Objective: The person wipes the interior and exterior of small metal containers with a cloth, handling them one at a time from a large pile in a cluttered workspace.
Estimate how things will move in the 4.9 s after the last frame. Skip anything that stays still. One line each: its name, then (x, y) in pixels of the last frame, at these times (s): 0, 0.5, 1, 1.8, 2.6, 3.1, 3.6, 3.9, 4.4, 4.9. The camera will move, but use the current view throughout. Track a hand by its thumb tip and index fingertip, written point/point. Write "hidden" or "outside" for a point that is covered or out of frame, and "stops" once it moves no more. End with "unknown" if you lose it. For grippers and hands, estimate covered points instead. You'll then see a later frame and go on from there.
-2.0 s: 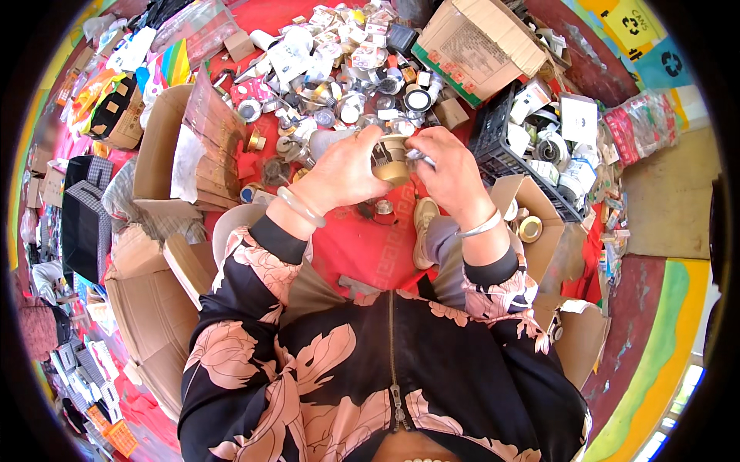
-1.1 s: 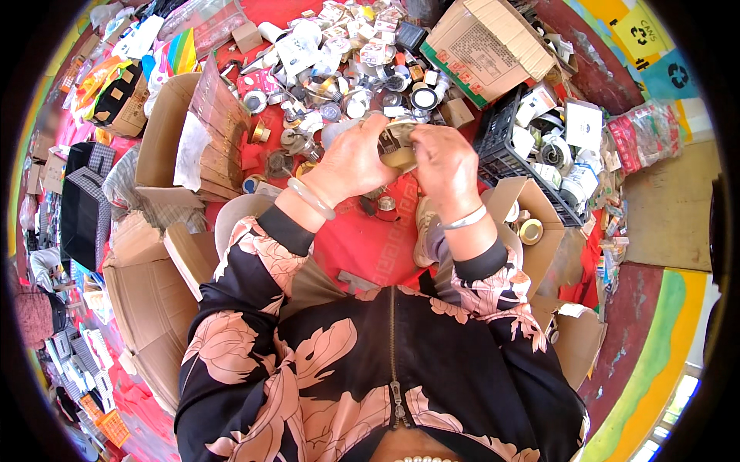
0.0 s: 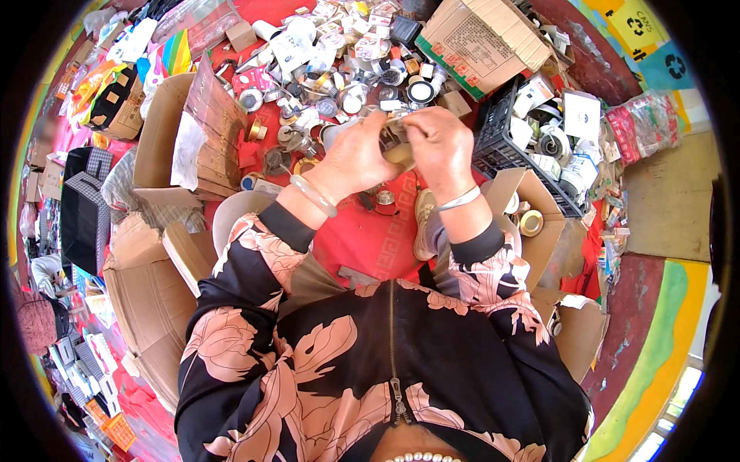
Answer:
shiny metal container with round cap: (391, 141) (388, 138) (385, 110) (377, 109) (378, 104) (371, 112) (364, 99) (364, 101) (371, 99) (379, 105)
white wiping cloth: (409, 127) (401, 116) (481, 94) (419, 108) (489, 89) (412, 102) (397, 95) (390, 104) (373, 120) (411, 105)
left hand: (404, 164)/(387, 124) (402, 165)/(385, 127) (377, 124)/(370, 81) (376, 121)/(363, 81) (366, 108)/(361, 77) (354, 101)/(359, 88) (350, 86)/(357, 78) (353, 86)/(361, 80) (362, 84)/(372, 84) (373, 91)/(380, 85)
right hand: (413, 126)/(406, 123) (410, 120)/(407, 114) (503, 102)/(502, 80) (425, 121)/(419, 106) (496, 93)/(497, 78) (434, 103)/(428, 95) (392, 110)/(396, 96) (384, 120)/(389, 120) (380, 138)/(374, 133) (415, 116)/(411, 107)

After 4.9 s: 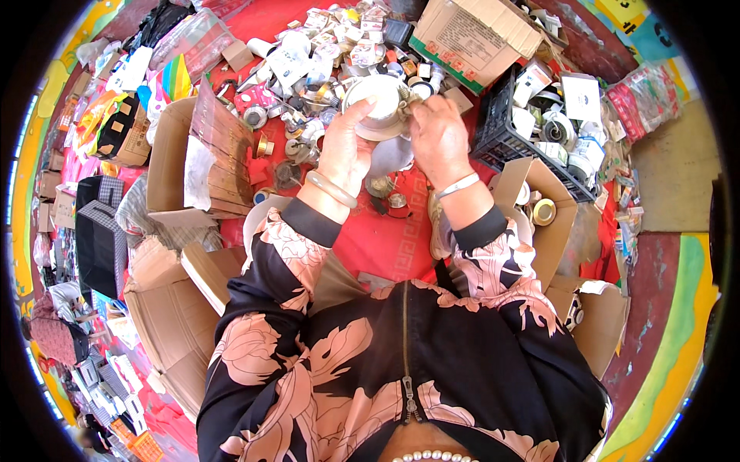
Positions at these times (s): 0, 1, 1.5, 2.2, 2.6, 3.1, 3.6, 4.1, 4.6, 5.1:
shiny metal container with round cap: (378, 112) (392, 109) (388, 108) (396, 135) (402, 142) (399, 133) (405, 143) (402, 151) (402, 167) (400, 166)
white wiping cloth: (409, 109) (431, 92) (491, 81) (412, 119) (419, 118) (480, 110) (444, 119) (444, 127) (435, 136) (430, 129)
left hand: (370, 99)/(377, 93) (402, 119)/(399, 83) (398, 121)/(395, 87) (418, 157)/(399, 124) (414, 167)/(402, 130) (398, 148)/(397, 111) (402, 163)/(410, 119) (390, 174)/(407, 127) (402, 138)/(411, 136) (395, 137)/(399, 141)
right hand: (414, 119)/(410, 111) (418, 96)/(424, 79) (489, 84)/(489, 73) (421, 124)/(421, 112) (426, 120)/(436, 120) (479, 100)/(479, 87) (438, 124)/(436, 112) (431, 130)/(423, 119) (427, 143)/(415, 132) (424, 133)/(412, 121)

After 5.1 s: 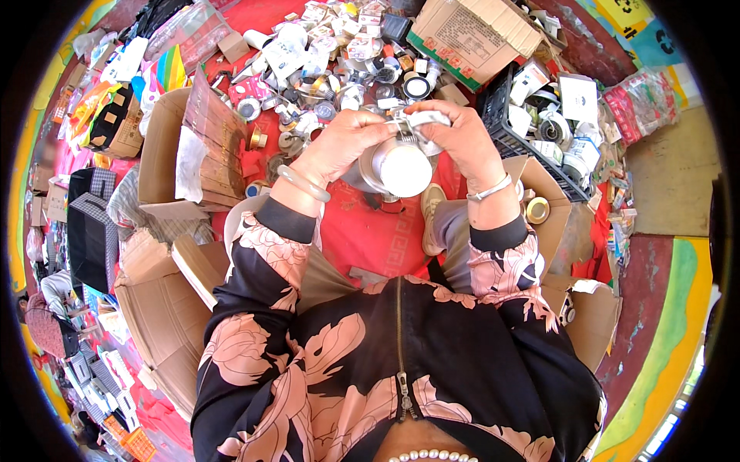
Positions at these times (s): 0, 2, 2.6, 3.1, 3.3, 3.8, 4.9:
shiny metal container with round cap: (397, 159) (392, 123) (393, 130) (390, 130) (392, 131) (394, 135) (397, 153)
white wiping cloth: (428, 122) (458, 116) (469, 122) (441, 128) (438, 130) (439, 152) (437, 160)
left hand: (392, 130)/(396, 134) (399, 140)/(383, 97) (398, 151)/(387, 103) (399, 149)/(389, 103) (398, 150)/(389, 104) (398, 158)/(390, 111) (398, 178)/(403, 128)
right hand: (421, 127)/(410, 114) (464, 97)/(458, 88) (490, 107)/(484, 102) (457, 102)/(449, 96) (432, 115)/(432, 105) (434, 125)/(436, 118) (419, 126)/(430, 136)

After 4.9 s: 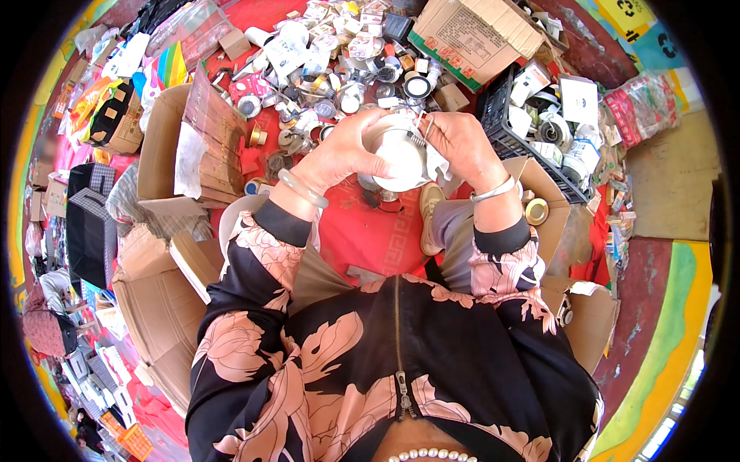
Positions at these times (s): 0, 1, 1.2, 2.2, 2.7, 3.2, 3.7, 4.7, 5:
shiny metal container with round cap: (395, 151) (390, 141) (386, 137) (391, 139) (392, 150) (398, 148) (399, 151) (388, 132) (395, 139)
white wiping cloth: (436, 159) (431, 153) (435, 152) (434, 158) (422, 146) (430, 147) (426, 156) (463, 133) (443, 137)
left hand: (396, 176)/(402, 127) (388, 161)/(393, 115) (387, 157)/(389, 113) (390, 167)/(387, 120) (395, 172)/(390, 131) (407, 172)/(394, 133) (405, 170)/(399, 133) (386, 150)/(382, 114) (396, 156)/(395, 114)
right hand: (418, 125)/(429, 135) (420, 125)/(420, 125) (428, 122)/(423, 116) (424, 133)/(415, 134) (416, 128)/(414, 117) (416, 131)/(411, 123) (421, 139)/(411, 130) (473, 110)/(471, 99) (430, 119)/(430, 109)

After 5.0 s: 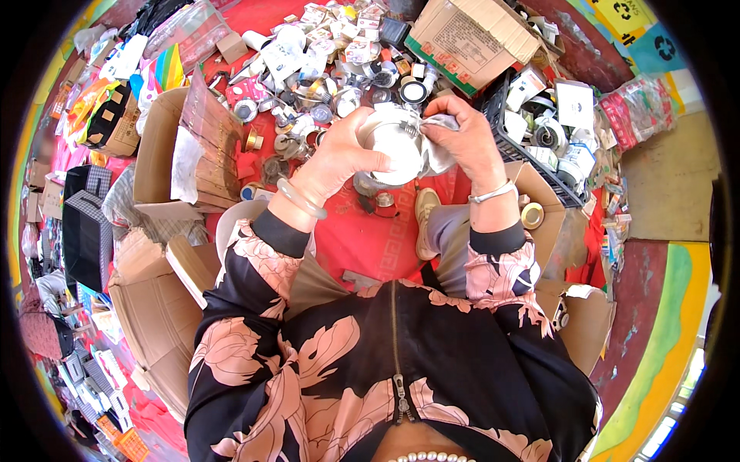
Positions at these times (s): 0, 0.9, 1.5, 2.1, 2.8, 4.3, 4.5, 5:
shiny metal container with round cap: (390, 146) (388, 160) (391, 163) (388, 163) (384, 142) (383, 141) (386, 142) (387, 147)
white wiping cloth: (438, 143) (427, 158) (430, 160) (432, 162) (419, 107) (435, 141) (432, 144) (428, 145)
left hand: (391, 163)/(390, 120) (389, 168)/(393, 134) (389, 176)/(396, 136) (389, 172)/(395, 135) (379, 152)/(381, 116) (383, 160)/(381, 116) (386, 163)/(382, 116) (388, 176)/(392, 122)
right hand: (425, 126)/(425, 116) (413, 130)/(416, 126) (407, 130)/(411, 134) (420, 141)/(414, 131) (457, 101)/(441, 83) (424, 132)/(421, 120) (420, 126)/(417, 117) (417, 127)/(413, 121)

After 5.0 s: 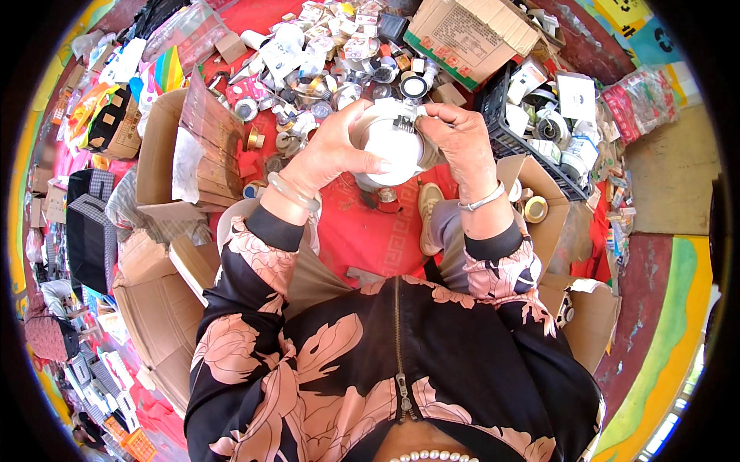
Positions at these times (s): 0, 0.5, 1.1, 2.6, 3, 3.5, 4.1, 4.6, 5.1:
shiny metal container with round cap: (387, 142) (384, 137) (352, 104) (374, 115) (385, 120) (393, 139) stops
white wiping cloth: (429, 139) (428, 141) (451, 125) (429, 106) (429, 112) (434, 131) (447, 128) (419, 124) (420, 125)
left hand: (388, 171)/(392, 117) (382, 154)/(380, 108) (340, 110)/(333, 76) (382, 143)/(360, 82) (396, 148)/(377, 97) (397, 169)/(393, 114) (394, 164)/(385, 124) (400, 167)/(387, 130) (404, 159)/(394, 127)
right hand: (417, 121)/(413, 115) (418, 124)/(414, 126) (460, 97)/(459, 93) (423, 104)/(427, 93) (426, 102)/(430, 95) (425, 117)/(426, 109) (447, 109)/(445, 101) (412, 126)/(406, 115) (418, 124)/(412, 116)

